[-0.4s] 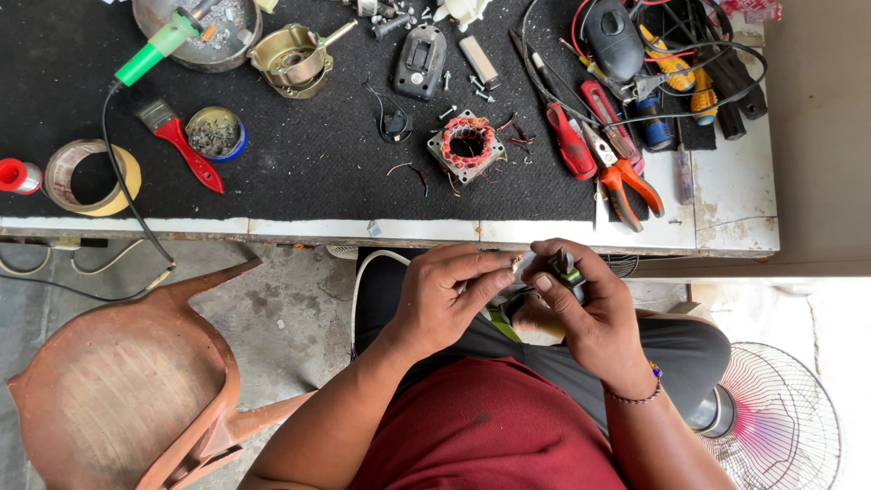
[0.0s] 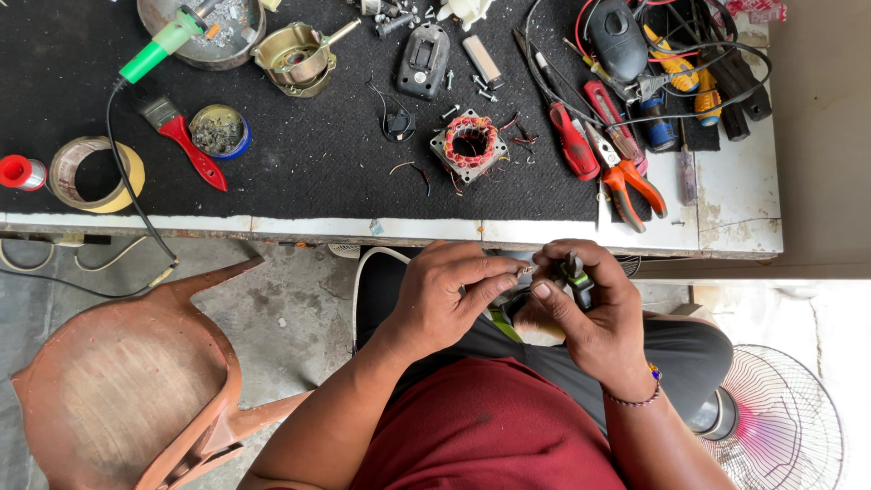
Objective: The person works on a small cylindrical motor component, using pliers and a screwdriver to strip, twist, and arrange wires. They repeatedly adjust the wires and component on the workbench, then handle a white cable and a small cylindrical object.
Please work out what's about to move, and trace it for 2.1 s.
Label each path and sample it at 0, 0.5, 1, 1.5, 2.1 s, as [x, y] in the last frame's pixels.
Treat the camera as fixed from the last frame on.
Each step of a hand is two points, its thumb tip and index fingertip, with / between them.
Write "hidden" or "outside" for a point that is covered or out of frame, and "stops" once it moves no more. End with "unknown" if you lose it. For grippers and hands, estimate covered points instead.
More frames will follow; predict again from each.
green and black cutting pliers: [573, 279] [576, 277] [568, 279] [559, 280] [545, 282]
left hand: [514, 274]/[528, 259] [519, 290]/[530, 278] [515, 287]/[522, 266] [524, 268]/[523, 248] [529, 274]/[529, 260]
right hand: [538, 284]/[548, 252] [539, 291]/[543, 259] [539, 302]/[542, 267] [543, 273]/[540, 248] [532, 277]/[531, 238]

